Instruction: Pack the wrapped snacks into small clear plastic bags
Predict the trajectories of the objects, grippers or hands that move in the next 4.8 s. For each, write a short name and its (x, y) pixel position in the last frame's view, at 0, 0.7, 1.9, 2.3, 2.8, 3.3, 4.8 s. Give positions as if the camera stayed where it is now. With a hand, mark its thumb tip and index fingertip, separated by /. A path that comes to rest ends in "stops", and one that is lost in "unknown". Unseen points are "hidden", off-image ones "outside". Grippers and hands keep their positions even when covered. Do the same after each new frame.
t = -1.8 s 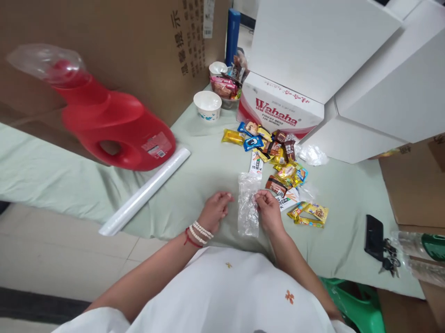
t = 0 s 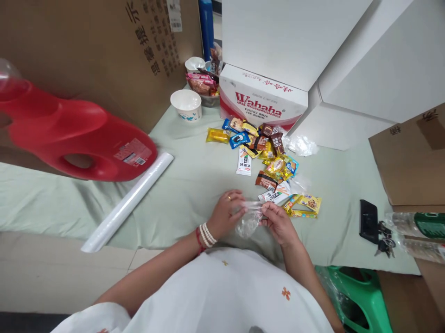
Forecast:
clear plastic film sheet: (250, 217) (242, 217) (242, 209) (234, 207) (239, 205) (234, 203) (242, 210)
left hand: (250, 213)/(247, 207) (241, 197)/(239, 195) (227, 189)/(229, 198) (222, 189)/(227, 194) (232, 199)/(234, 198) (209, 184)/(219, 189) (229, 189)/(227, 189)
right hand: (262, 208)/(263, 212) (249, 197)/(248, 201) (270, 198)/(269, 202) (245, 200)/(246, 204) (244, 204)/(245, 205) (264, 196)/(263, 201) (260, 192)/(262, 193)

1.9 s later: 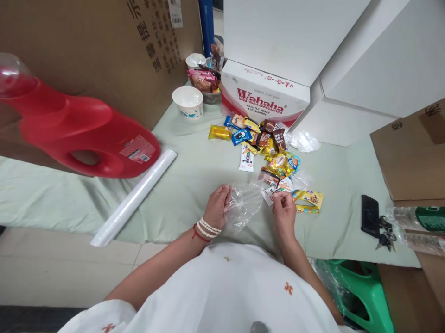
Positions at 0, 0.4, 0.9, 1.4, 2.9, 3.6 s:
clear plastic film sheet: (246, 203) (238, 202) (243, 200) (238, 199) (246, 206) (227, 189)
left hand: (231, 184)/(233, 193) (227, 184)/(231, 190) (236, 193)/(238, 193) (213, 179)/(223, 185) (232, 185)/(230, 185) (193, 167)/(190, 168)
right hand: (273, 193)/(272, 197) (249, 194)/(250, 199) (248, 199)/(248, 200) (268, 191)/(266, 196) (264, 187)/(265, 188) (267, 179)/(268, 181)

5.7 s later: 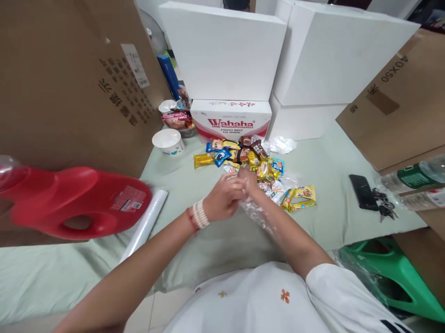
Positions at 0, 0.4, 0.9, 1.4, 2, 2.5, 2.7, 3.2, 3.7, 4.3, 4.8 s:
clear plastic film sheet: (256, 213) (232, 223) (232, 223) (232, 223) (232, 223) (232, 223) (232, 223) (232, 223) (228, 217) (234, 203) (232, 202)
white snack packet: hidden (232, 170) (227, 175) (272, 187) (273, 191) (250, 189) (250, 189) (238, 207) (241, 212) stops
white snack packet: (277, 192) (277, 192) (277, 192) (277, 192) (271, 191) (245, 192) (246, 192) (235, 208) (241, 212) stops
left hand: (238, 204)/(247, 204) (215, 219)/(212, 231) (200, 242)/(208, 243) (196, 254)/(205, 235) (211, 243)/(210, 226) (222, 247)/(222, 223) (206, 245)/(210, 249) (209, 240)/(221, 217) (205, 262)/(216, 238) (207, 209)/(204, 210) (224, 228)/(235, 218)

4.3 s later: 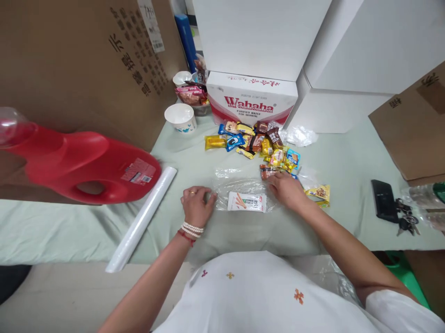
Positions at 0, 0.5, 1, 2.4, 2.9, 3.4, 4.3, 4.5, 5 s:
clear plastic film sheet: (243, 192) (242, 192) (247, 193) (255, 199) (248, 201) (237, 200) (240, 202) (247, 202) (340, 144)
white snack packet: (247, 202) (248, 201) (249, 201) (247, 201) (247, 201) (239, 200) (242, 202) (248, 202) (340, 144)
white snack packet: (247, 202) (248, 201) (249, 201) (247, 201) (247, 201) (239, 200) (242, 202) (248, 202) (340, 144)
left hand: (213, 193)/(210, 194) (228, 215)/(241, 207) (231, 194)/(231, 179) (249, 212)/(252, 200) (249, 217)/(255, 199) (241, 226)/(251, 203) (237, 207)/(236, 194) (254, 203)/(250, 197) (222, 195)/(219, 198)
right hand: (269, 185)/(267, 183) (245, 178)/(245, 171) (242, 179)/(242, 180) (260, 209)/(255, 206) (266, 197)/(268, 199) (251, 194)/(245, 195) (247, 199)/(241, 200) (253, 201)/(249, 194) (345, 136)/(342, 143)

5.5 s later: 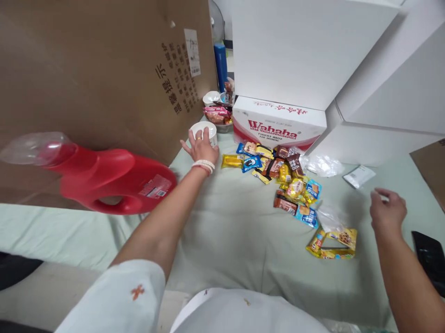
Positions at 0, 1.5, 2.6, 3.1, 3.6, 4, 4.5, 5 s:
white paper cup with teal pattern: (204, 134) (263, 242) (389, 240) (414, 156) stops
large crumpled plastic piece: hidden (290, 255) (357, 173) stops
small folded plastic piece: hidden hidden (288, 206) (278, 214) (288, 235) (272, 245) (272, 240) (355, 175)
crumpled clear plastic piece: (332, 218) (332, 218) (332, 218) (332, 218) (312, 231) (401, 169) (360, 157) (360, 157)
left hand: (216, 145)/(208, 136) (246, 261)/(262, 262) (275, 224)/(269, 203) (271, 218)/(271, 216) (289, 243)/(285, 240) (246, 229)/(247, 221) (258, 238)/(262, 240) (222, 160)/(224, 160)
right hand: (372, 192)/(375, 191) (303, 234)/(302, 237) (401, 272)/(398, 269) (359, 203)/(359, 194) (318, 240)/(311, 226) (385, 179)/(385, 170) (283, 249)/(278, 231) (353, 178)/(373, 170)

